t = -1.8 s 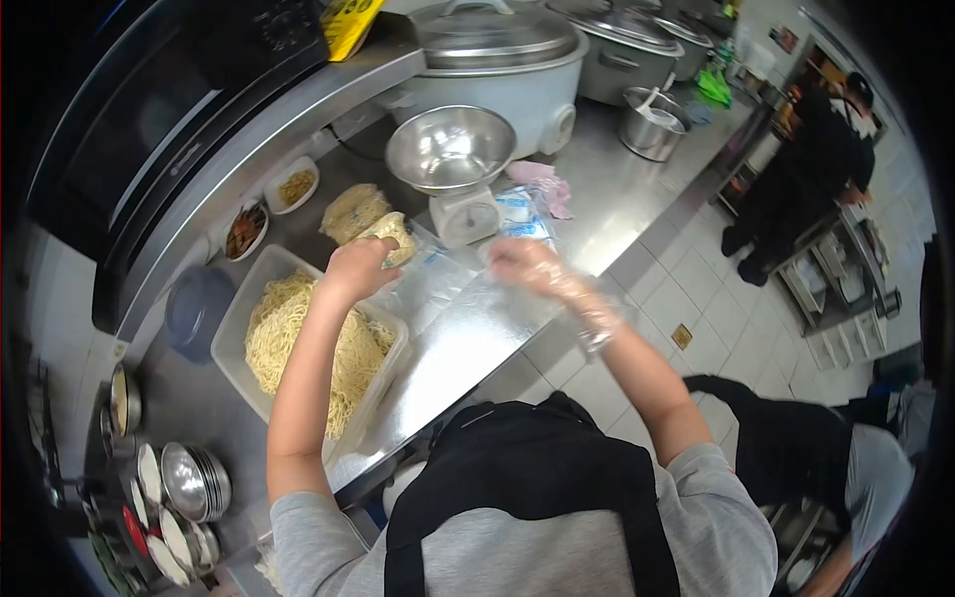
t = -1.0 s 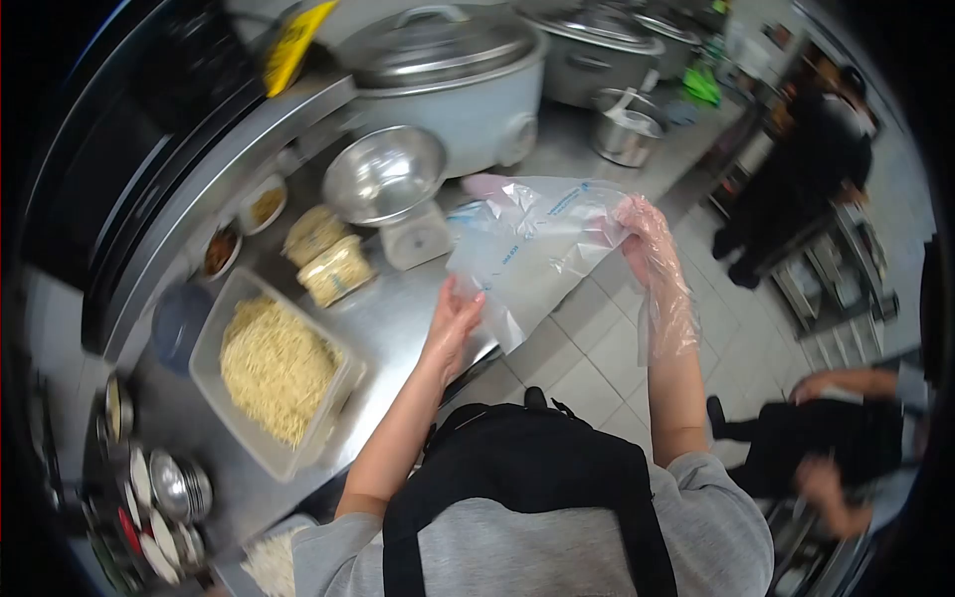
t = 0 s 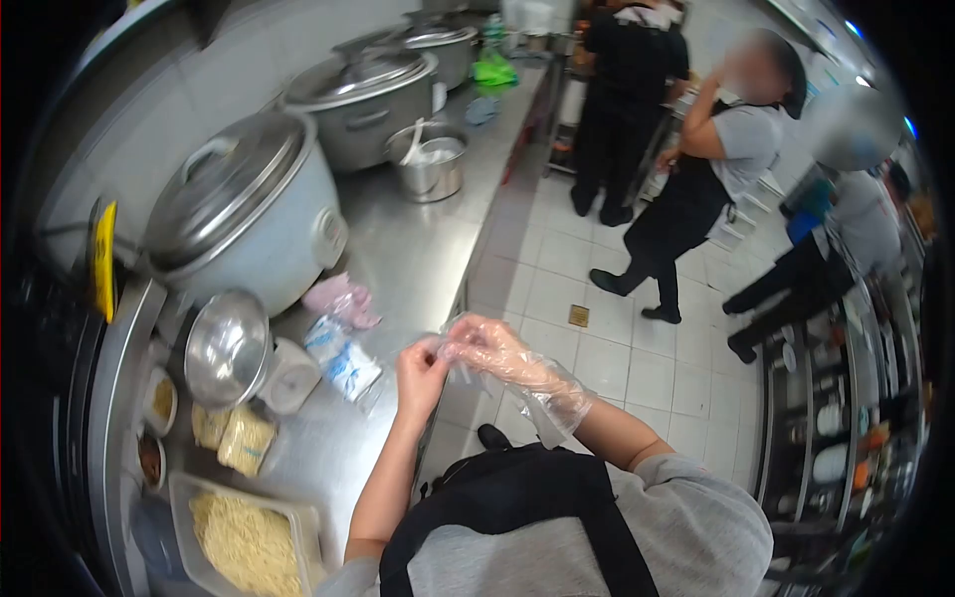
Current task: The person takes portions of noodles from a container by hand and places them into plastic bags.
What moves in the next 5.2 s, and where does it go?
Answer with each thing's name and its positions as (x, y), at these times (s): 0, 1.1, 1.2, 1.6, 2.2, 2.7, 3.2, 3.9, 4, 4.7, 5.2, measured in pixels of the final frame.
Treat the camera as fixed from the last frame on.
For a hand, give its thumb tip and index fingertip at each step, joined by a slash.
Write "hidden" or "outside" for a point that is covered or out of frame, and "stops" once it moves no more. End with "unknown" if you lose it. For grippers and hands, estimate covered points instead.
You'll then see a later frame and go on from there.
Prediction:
clear plastic bag: (452, 355) outside outside outside outside (192, 587) (185, 583) (189, 584) (189, 587) outside outside
left hand: (451, 344)/(449, 350) outside outside outside outside (220, 590)/outside (209, 586)/outside (212, 589)/outside (212, 592)/outside outside outside
right hand: (452, 351)/(456, 342) (294, 554)/(278, 546) (270, 554)/(247, 529) (271, 559)/(221, 513) (275, 548)/(249, 502) (260, 535)/(217, 494) (242, 574)/(219, 539) (290, 595)/(265, 586) (265, 584)/(236, 569) (195, 562)/(175, 545) outside/(139, 583)

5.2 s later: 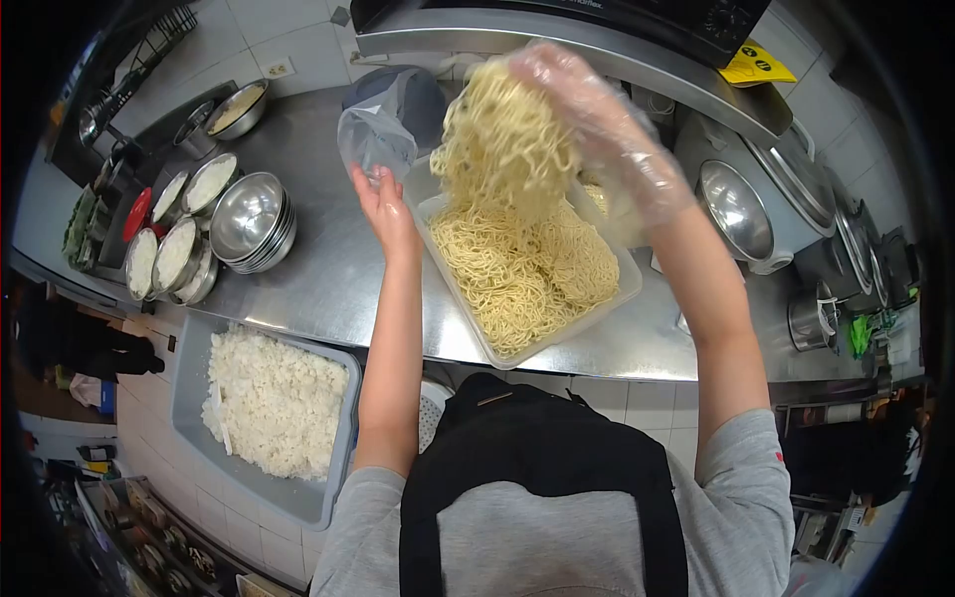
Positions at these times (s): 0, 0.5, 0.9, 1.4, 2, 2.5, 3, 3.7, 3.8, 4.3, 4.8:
clear plastic bag: (376, 139) (371, 150) (438, 151) (433, 154) (432, 153) (433, 150) (445, 147) (438, 152) (435, 152) (462, 159) (503, 175)
left hand: (383, 167)/(358, 163) (379, 180)/(349, 175) (438, 184)/(404, 168) (434, 185)/(403, 170) (433, 184)/(402, 169) (430, 184)/(403, 170) (441, 183)/(411, 171) (439, 185)/(412, 167) (435, 187)/(407, 171) (458, 185)/(434, 159) (478, 199)/(473, 183)
right hand: (508, 65)/(517, 70) (542, 212)/(558, 182) (543, 233)/(560, 187) (540, 233)/(547, 189) (543, 241)/(561, 169) (554, 248)/(579, 189) (565, 203)/(597, 171) (561, 198)/(574, 162) (553, 237)/(571, 201) (549, 252)/(557, 201) (580, 233)/(574, 194)

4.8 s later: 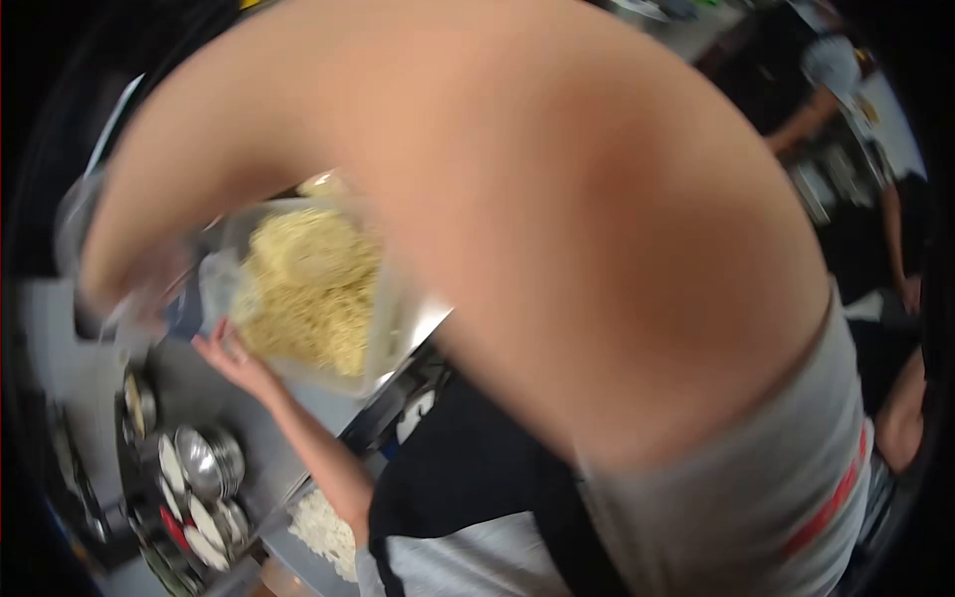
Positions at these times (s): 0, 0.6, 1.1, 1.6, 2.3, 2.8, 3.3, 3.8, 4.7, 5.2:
clear plastic bag: (224, 291) (217, 302) (211, 313) (203, 299) (187, 291) (206, 303) (207, 293) (147, 298) (187, 339) (186, 358)
handful of yellow noodles: hidden hidden hidden (305, 331) (243, 320) (284, 269) (225, 296) (161, 295) (198, 341) (201, 348)
left hand: (227, 328)/(221, 317) (229, 344)/(218, 341) (236, 359)/(227, 345) (205, 318)/(194, 316) (210, 305)/(177, 275) (232, 294)/(189, 264) (193, 299)/(172, 259) (115, 290)/(92, 277) (160, 338)/(143, 307) (164, 345)/(147, 309)
right hand: (269, 275)/(252, 248) (205, 354)/(198, 329) (301, 296)/(299, 290) (312, 319)/(290, 313) (219, 293)/(221, 289) (214, 253)/(211, 253) (152, 284)/(153, 261) (269, 318)/(271, 309) (143, 343)/(128, 307) (132, 349)/(140, 336)

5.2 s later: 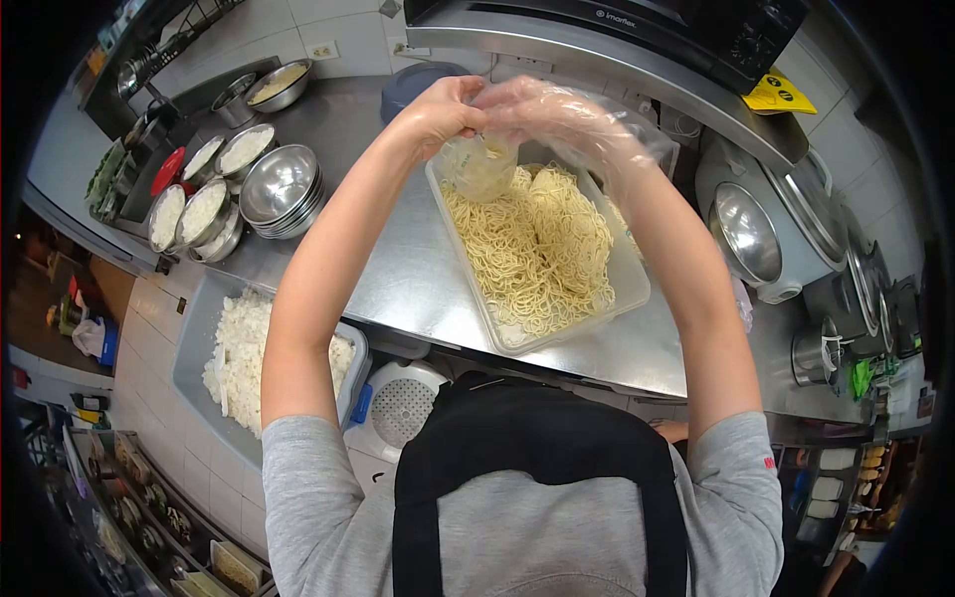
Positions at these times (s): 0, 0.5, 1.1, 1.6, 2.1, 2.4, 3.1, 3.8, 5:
clear plastic bag: (479, 161) (419, 116) (468, 141) (513, 183) (516, 199) (496, 199) (506, 183) (468, 23) (543, 161)
handful of yellow noodles: (480, 170) (421, 131) (470, 155) (514, 202) (515, 216) (495, 215) (506, 199) (471, 31) (535, 171)
handful of yellow noodles: hidden (492, 219) (585, 67) (597, 57) (592, 87) (496, 110) (513, 177) hidden hidden
left hand: (477, 128)/(486, 90) (406, 86)/(411, 40) (455, 108)/(460, 63) (511, 149)/(523, 105) (520, 152)/(530, 119) (487, 140)/(494, 116) (496, 145)/(509, 112) outside (531, 127)/(539, 86)
right hand: (496, 98)/(494, 99) (499, 223)/(496, 201) outside unknown

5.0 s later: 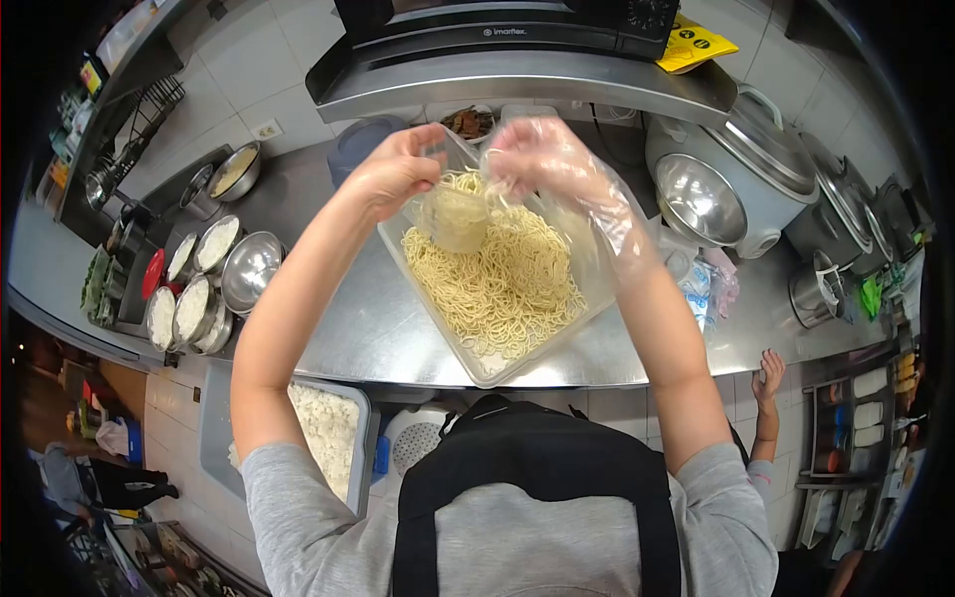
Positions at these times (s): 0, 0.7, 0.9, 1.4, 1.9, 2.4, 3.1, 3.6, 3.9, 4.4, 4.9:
clear plastic bag: (455, 204) (565, 202) (632, 199) (684, 213) (559, 255) (488, 283) (483, 296) (492, 294) (477, 268) (482, 324) (489, 339)
handful of yellow noodles: (457, 213) (560, 219) (631, 211) (689, 222) (564, 269) (492, 297) (486, 304) (495, 304) (483, 273) (487, 331) (493, 344)
left hand: (437, 175)/(441, 129) (553, 158)/(570, 115) (605, 146)/(626, 112) (698, 101)/(673, 63) (527, 234)/(525, 130) (459, 241)/(471, 193) (439, 273)/(469, 243) (473, 272)/(482, 229) (459, 251)/(452, 214) (477, 322)/(446, 270) (480, 348)/(451, 296)
right hand: (495, 162)/(495, 162) (557, 186)/(558, 164) (753, 117)/(727, 111) (837, 425)/(827, 408) (788, 536)/(780, 528) (749, 559)/(740, 552) outside/(703, 592) (747, 570)/(740, 562) (747, 566)/(740, 558) (757, 550)/(751, 537) (747, 547)/(739, 538)

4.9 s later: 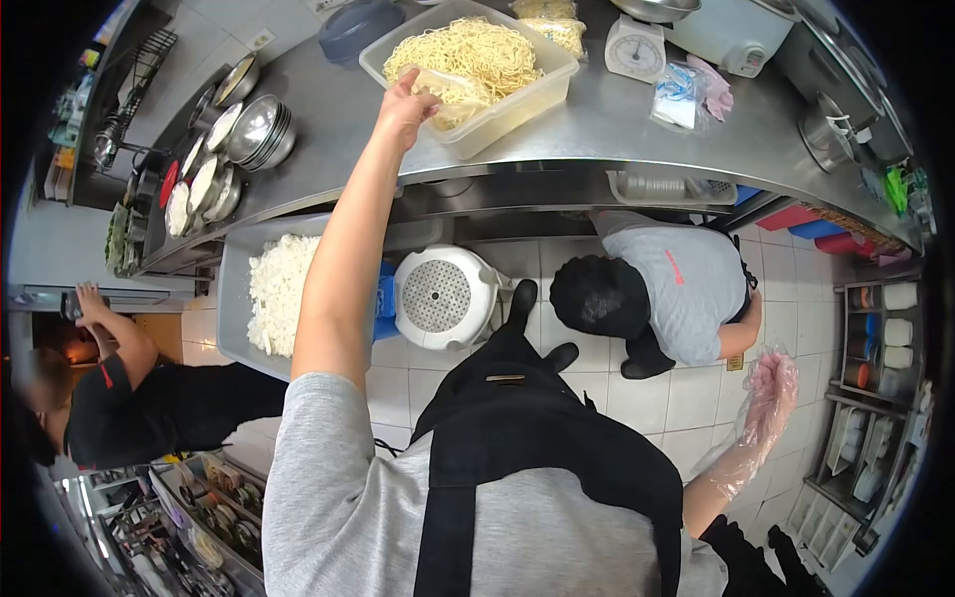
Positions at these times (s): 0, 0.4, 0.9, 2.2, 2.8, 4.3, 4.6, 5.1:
clear plastic bag: (451, 99) (452, 97) (406, 59) (433, 252) (442, 287) (577, 191) outside outside
handful of yellow noodles: (455, 103) (456, 101) (409, 62) (434, 256) (441, 289) (579, 197) outside outside
left hand: (439, 100)/(413, 71) (438, 93)/(419, 70) (354, 26)/outside (423, 277)/(423, 220) (424, 307)/(436, 249) (556, 202)/(577, 144) outside outside
right hand: (788, 362)/(776, 352) (781, 374)/(769, 364) (737, 341)/(725, 329) (454, 211)/(453, 199) (518, 331)/(529, 298) (674, 160)/(666, 139) (749, 178)/(739, 167) (762, 157)/(756, 151)

